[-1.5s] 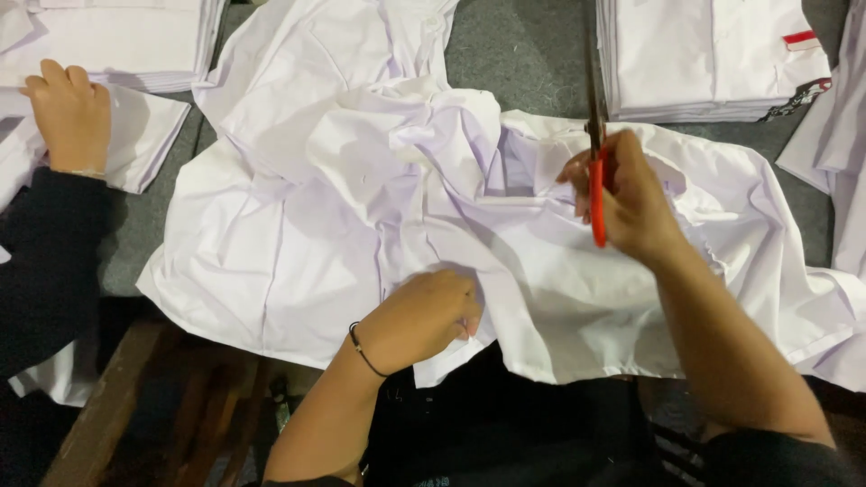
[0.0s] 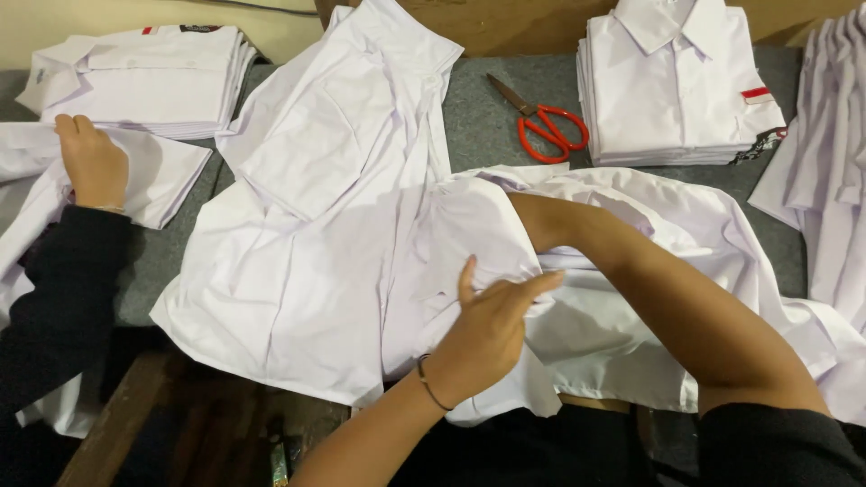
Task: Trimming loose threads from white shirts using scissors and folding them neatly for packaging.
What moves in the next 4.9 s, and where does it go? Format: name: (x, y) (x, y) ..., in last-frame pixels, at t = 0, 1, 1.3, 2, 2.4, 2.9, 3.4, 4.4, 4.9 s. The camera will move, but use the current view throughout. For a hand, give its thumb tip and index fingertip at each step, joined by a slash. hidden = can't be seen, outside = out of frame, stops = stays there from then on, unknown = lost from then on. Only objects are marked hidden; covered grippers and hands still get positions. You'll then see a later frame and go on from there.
white shirt with badge: (595, 284) (606, 296) (641, 329) (605, 378) (603, 393) (449, 348) (515, 354) (499, 344) (504, 345)
left hand: (516, 315)/(557, 275) (549, 333)/(565, 253) (601, 346)/(672, 331) (548, 241)/(508, 226) (536, 223)/(482, 230) (85, 64)/(57, 118) (276, 238)/(258, 254) (280, 301)/(286, 270) (258, 319)/(221, 348)
right hand: (483, 203)/(471, 206) (548, 228)/(537, 229) (551, 228)/(534, 230) (591, 305)/(561, 301) (569, 318)/(570, 297) (713, 293)/(694, 284) (761, 279)/(765, 284) (720, 268)/(714, 273) (730, 293)/(718, 275)

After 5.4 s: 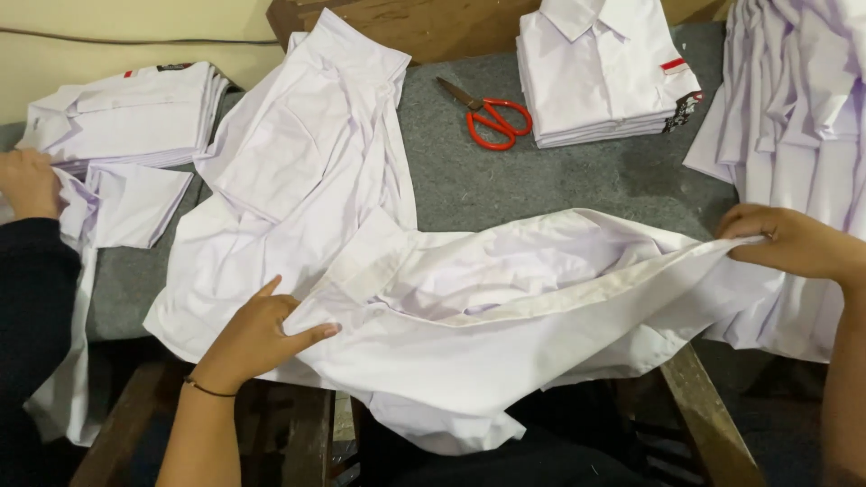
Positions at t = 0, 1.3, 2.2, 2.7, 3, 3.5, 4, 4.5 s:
white shirt with badge: (507, 318) (485, 316) (505, 284) (503, 294) (494, 301) (501, 292) (507, 285) (503, 283)
left hand: (337, 332)/(275, 338) (330, 264)/(305, 276) (327, 218)/(324, 205) (319, 238)/(309, 239) (319, 244)/(306, 241) (524, 203)/(525, 182) (513, 214)/(511, 188) (523, 205)/(519, 202)
right hand: (728, 252)/(712, 255) (604, 287)/(613, 307) (676, 253)/(666, 248) (674, 265)/(677, 265) (666, 277)/(661, 267) (568, 222)/(570, 188) (549, 208)/(545, 213) (522, 143)/(523, 146)

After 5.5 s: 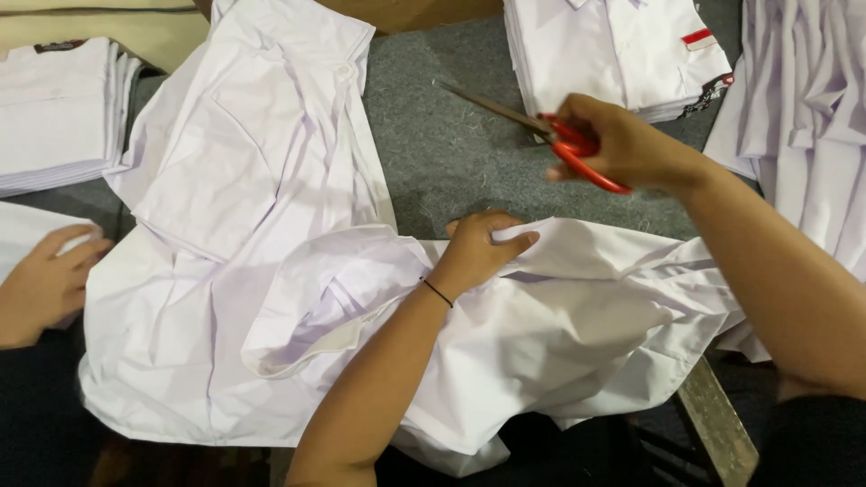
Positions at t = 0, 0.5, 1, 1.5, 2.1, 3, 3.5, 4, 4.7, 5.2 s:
red-handled scissors: (552, 133) (661, 227) (644, 225) (644, 228) (653, 214) (550, 179) stops
white shirt with badge: (507, 331) (516, 333) (508, 333) (510, 332) (510, 331) (501, 331) (503, 351) (498, 371) (486, 394) (497, 402)
left hand: (537, 235)/(529, 238) (539, 236)/(532, 233) (539, 239)/(531, 236) (538, 239)/(532, 235) (538, 241)/(532, 234) (455, 264)/(453, 232) (462, 313)/(459, 321) (456, 359)/(459, 382) (420, 439)/(430, 453) (499, 442)/(487, 417)
right hand: (548, 180)/(568, 147) (667, 266)/(660, 218) (650, 269)/(644, 218) (647, 272)/(665, 236) (653, 257)/(652, 210) (563, 197)/(570, 166) (568, 307)/(574, 319) (576, 420)/(567, 413) (541, 442)/(543, 419) (524, 471)/(566, 455)

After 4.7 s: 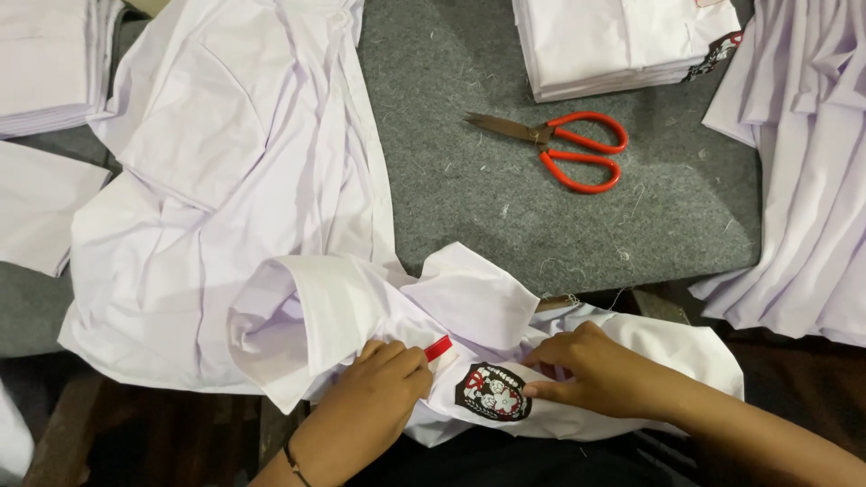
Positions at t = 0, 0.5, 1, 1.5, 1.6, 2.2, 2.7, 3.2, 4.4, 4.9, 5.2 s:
white shirt with badge: (474, 352) (483, 361) (459, 368) (463, 358) (463, 357) (468, 352) (464, 347) (453, 363) (453, 361) stops
left hand: (407, 388)/(415, 401) (484, 394)/(473, 370) (464, 353)/(464, 332) (434, 314)/(438, 305) (429, 310)/(433, 302) (482, 370)/(453, 293) (455, 317)/(456, 295) (448, 315)/(466, 303) (465, 296)/(468, 288) (472, 276)/(474, 270) (468, 276)/(473, 273)
right hand: (525, 396)/(528, 376) (507, 422)/(548, 407) (543, 379)/(540, 365) (560, 342)/(546, 324) (561, 334)/(550, 328) (551, 306)/(545, 315) (544, 300)/(539, 303) (476, 319)/(468, 294) (476, 285)/(468, 281) (483, 257)/(481, 257) (532, 167)/(542, 166)

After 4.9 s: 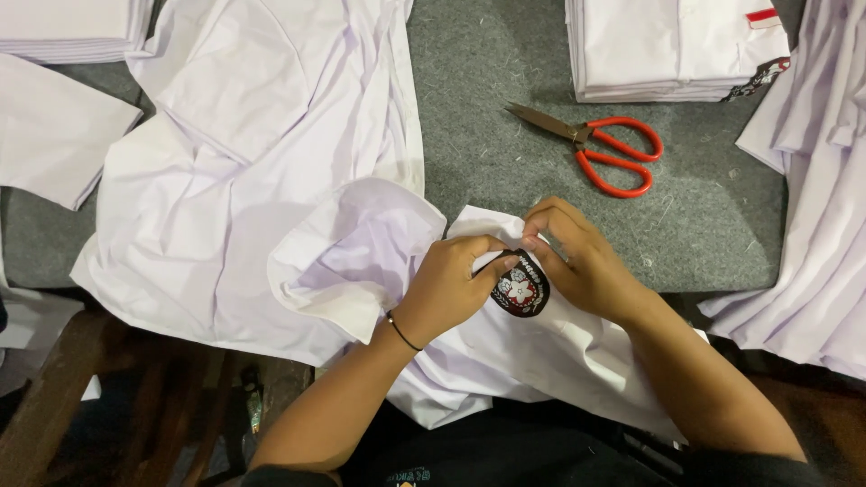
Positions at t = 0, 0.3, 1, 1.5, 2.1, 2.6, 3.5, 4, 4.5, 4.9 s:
red-handled scissors: (591, 142) (591, 142) (602, 150) (614, 303) (603, 316) (603, 316) (604, 315) (630, 272) (600, 300) (598, 299)
left hand: (515, 255)/(516, 251) (511, 255)/(514, 254) (514, 259)/(499, 253) (506, 262)/(495, 261) (499, 264)/(491, 265) (499, 262)/(487, 268) (505, 260)/(496, 268) (510, 260)/(494, 261) (505, 262)/(498, 262) (502, 259)/(495, 269)
right hand: (527, 239)/(525, 238) (582, 159)/(592, 158) (615, 171)/(625, 153) (614, 357)/(649, 296) (605, 363)/(635, 317) (630, 360)/(602, 334) (612, 362)/(627, 315) (620, 338)/(642, 258) (598, 365)/(627, 297) (598, 363)/(620, 291)

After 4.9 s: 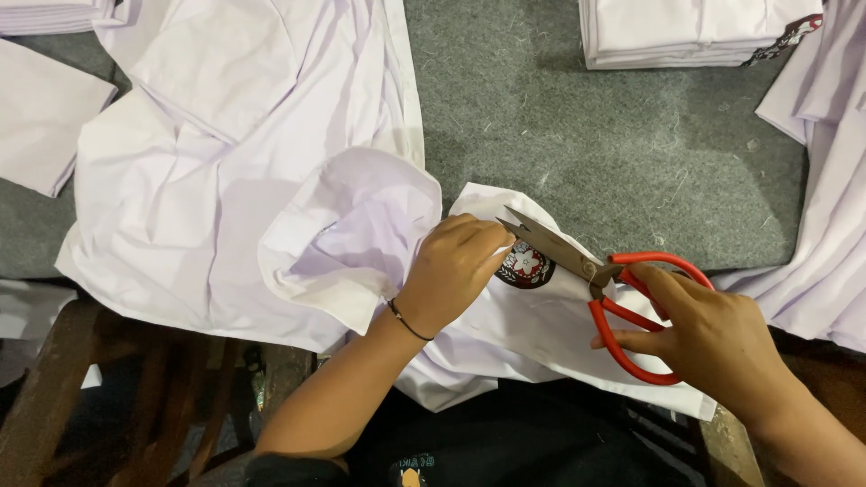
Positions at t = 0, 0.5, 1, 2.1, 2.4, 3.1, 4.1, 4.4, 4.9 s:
red-handled scissors: (612, 283) (609, 283) (647, 228) (660, 148) stops
white shirt with badge: (480, 314) (480, 313) (484, 310) (481, 308) (485, 295) (495, 262) (481, 263) stops
left hand: (506, 241)/(499, 251) (507, 244)/(502, 248) (517, 241)/(502, 240) (355, 247)/(280, 161) (280, 221)/(235, 150) (139, 207)/(133, 174) (501, 192)/(502, 151) (506, 188)/(508, 163) (503, 182)/(512, 168)
right hand: (606, 346)/(631, 271) (600, 344)/(634, 277) (627, 288)/(654, 212) (518, 227)/(536, 236) (603, 153)/(599, 150) (774, 18)/(761, 46) (539, 102)/(551, 78) (520, 207)/(527, 143) (512, 190)/(525, 148)

